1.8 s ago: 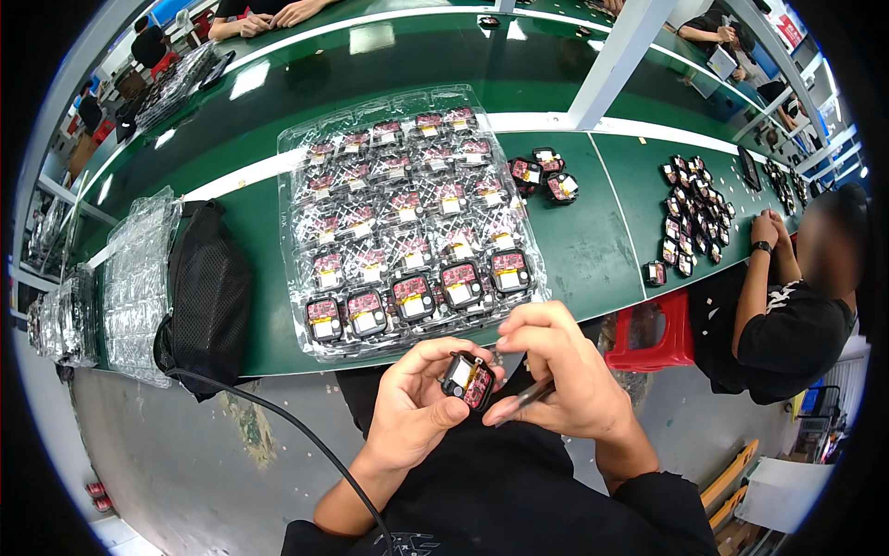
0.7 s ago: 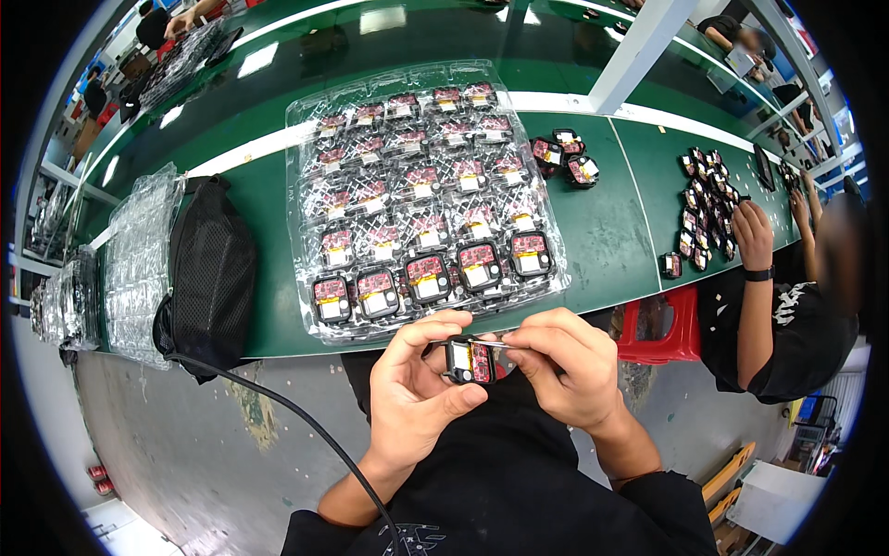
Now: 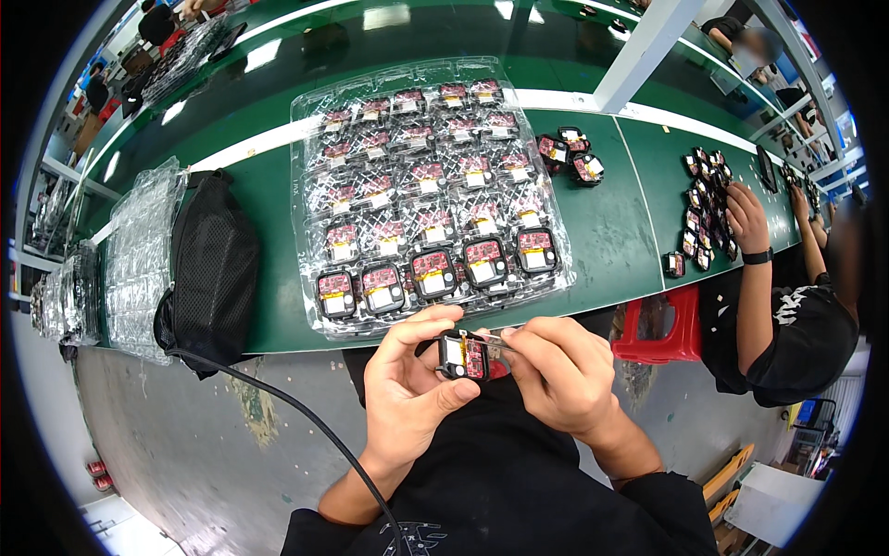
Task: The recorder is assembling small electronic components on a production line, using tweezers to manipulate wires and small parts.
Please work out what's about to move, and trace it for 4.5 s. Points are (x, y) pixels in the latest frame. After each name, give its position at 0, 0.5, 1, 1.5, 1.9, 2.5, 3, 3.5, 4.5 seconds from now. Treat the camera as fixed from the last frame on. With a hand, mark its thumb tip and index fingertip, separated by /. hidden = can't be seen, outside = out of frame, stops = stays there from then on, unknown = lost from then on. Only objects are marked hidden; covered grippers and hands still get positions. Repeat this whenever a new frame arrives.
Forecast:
metal tweezers: (497, 341) (495, 340) (496, 340) (496, 341) (498, 339) (501, 333) (595, 191) (605, 214) (522, 411)
black watch case with red circuit board: (464, 356) (467, 356) (465, 355) (467, 354) (468, 353) (455, 358) (323, 257) (328, 237) (326, 240)
black watch case with red circuit board: (588, 167) (588, 167) (588, 167) (588, 167) (588, 167) (588, 167) (588, 167) (601, 186) (477, 344)
left hand: (479, 393)/(447, 321) (481, 389)/(451, 321) (483, 386)/(452, 322) (486, 385)/(454, 320) (487, 383)/(453, 320) (479, 395)/(440, 331) (339, 266)/(308, 253) (354, 252)/(322, 235) (472, 334)/(466, 312)
right hand: (511, 348)/(510, 331) (510, 347)/(509, 333) (512, 348)/(510, 334) (516, 350)/(510, 334) (516, 349)/(511, 335) (514, 333)/(513, 315) (578, 190)/(595, 171) (591, 203)/(606, 199) (498, 367)/(499, 350)

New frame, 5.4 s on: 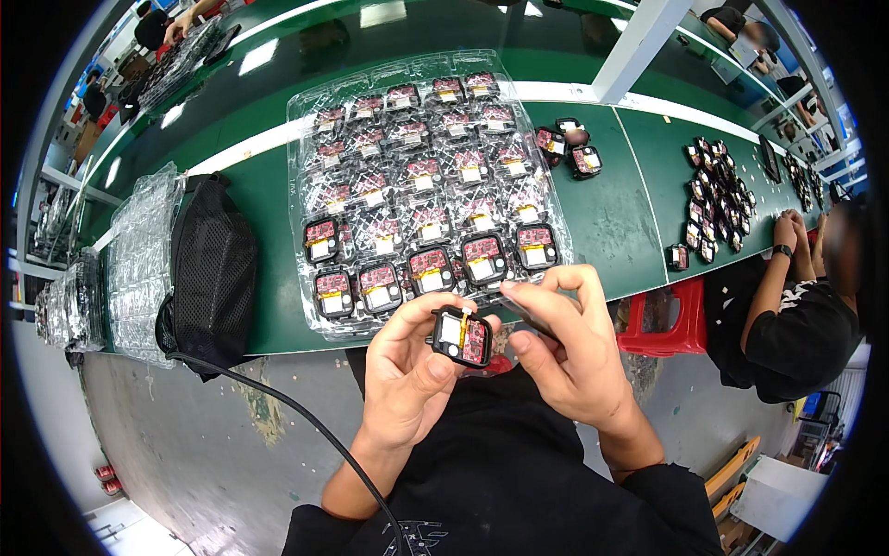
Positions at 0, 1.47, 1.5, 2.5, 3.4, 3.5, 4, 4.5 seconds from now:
metal tweezers: (532, 321) (498, 326) (512, 320) (627, 230) (526, 341) (519, 344) (510, 330) (507, 326)
black watch case with red circuit board: (461, 338) (473, 348) (470, 349) (369, 219) (374, 225) stops
black watch case with red circuit board: (585, 160) (585, 160) (585, 160) (608, 199) (480, 349) (471, 339) (480, 342) (478, 339)
left hand: (441, 359)/(452, 292) (472, 380)/(450, 307) (472, 384)/(448, 311) (380, 242)/(366, 232) (465, 382)/(494, 305) (464, 379)/(466, 296) (479, 377)/(470, 302) (489, 377)/(465, 304)
right hand: (505, 347)/(515, 282) (520, 322)/(520, 307) (523, 315)/(524, 302) (599, 221)/(615, 202) (515, 369)/(519, 326) (520, 355)/(517, 323) (519, 338)/(522, 319) (519, 334)/(523, 322)

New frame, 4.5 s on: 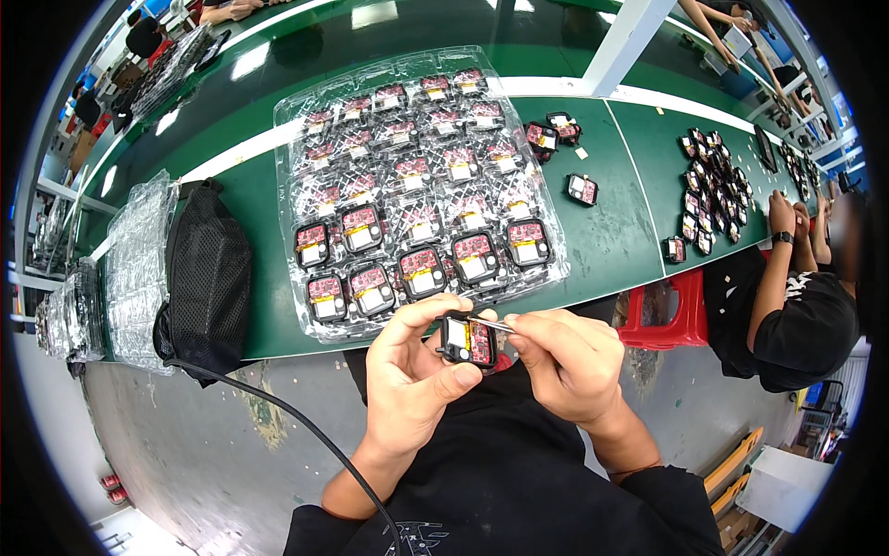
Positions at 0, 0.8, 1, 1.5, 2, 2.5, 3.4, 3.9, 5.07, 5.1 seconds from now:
metal tweezers: (500, 325) (499, 323) (519, 325) (595, 221) (600, 224) (605, 226) (523, 344) (510, 336) (502, 335) (502, 335)
black watch case with red circuit board: (468, 339) (473, 337) (460, 340) (402, 235) (408, 208) stops
black watch case with red circuit board: (582, 189) (582, 189) (582, 189) (582, 189) (583, 190) (587, 204) (478, 355) (472, 350) (466, 354) (466, 354)
left hand: (482, 377)/(457, 303) (486, 379)/(454, 300) (481, 385)/(443, 307) (416, 232)/(395, 224) (428, 239)/(418, 230) (473, 297)/(472, 269) (488, 407)/(456, 306) (497, 382)/(468, 310) (481, 391)/(449, 302) (480, 390)/(448, 301)
right hand: (512, 333)/(516, 320) (513, 335)/(514, 318) (513, 330)/(513, 309) (596, 225)/(597, 212) (583, 212)/(591, 192) (585, 221)/(600, 205) (520, 351)/(534, 330) (528, 347)/(530, 331) (513, 342)/(524, 328) (513, 342)/(524, 328)

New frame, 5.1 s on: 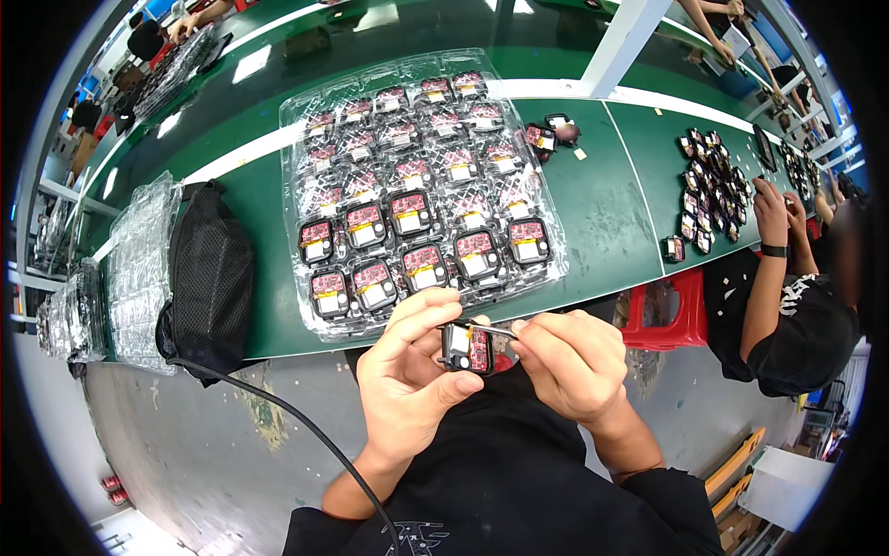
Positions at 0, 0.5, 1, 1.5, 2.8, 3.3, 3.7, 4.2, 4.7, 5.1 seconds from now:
metal tweezers: (503, 332) (510, 332) (505, 332) (505, 333) (495, 347) (494, 341) (516, 352) (480, 215) (465, 225) (550, 149)
black watch case with red circuit board: (467, 347) (473, 346) (478, 345) (481, 343) (458, 361) (463, 353) (466, 349) (464, 202) stops
left hand: (481, 385)/(449, 299) (489, 384)/(459, 302) (495, 380)/(461, 298) (500, 379)/(463, 299) (463, 400)/(441, 308) (473, 389)/(443, 305) (493, 369)/(449, 328) (457, 347)/(415, 317) (462, 345)/(456, 316) (463, 355)/(461, 330)
right hand: (514, 339)/(524, 325) (517, 340)/(530, 328) (509, 342)/(521, 327) (509, 341)/(518, 327) (514, 353)/(520, 335) (516, 355)/(514, 332) (480, 400)/(495, 331) (494, 214)/(476, 193) (500, 225)/(474, 209) (545, 163)/(548, 137)

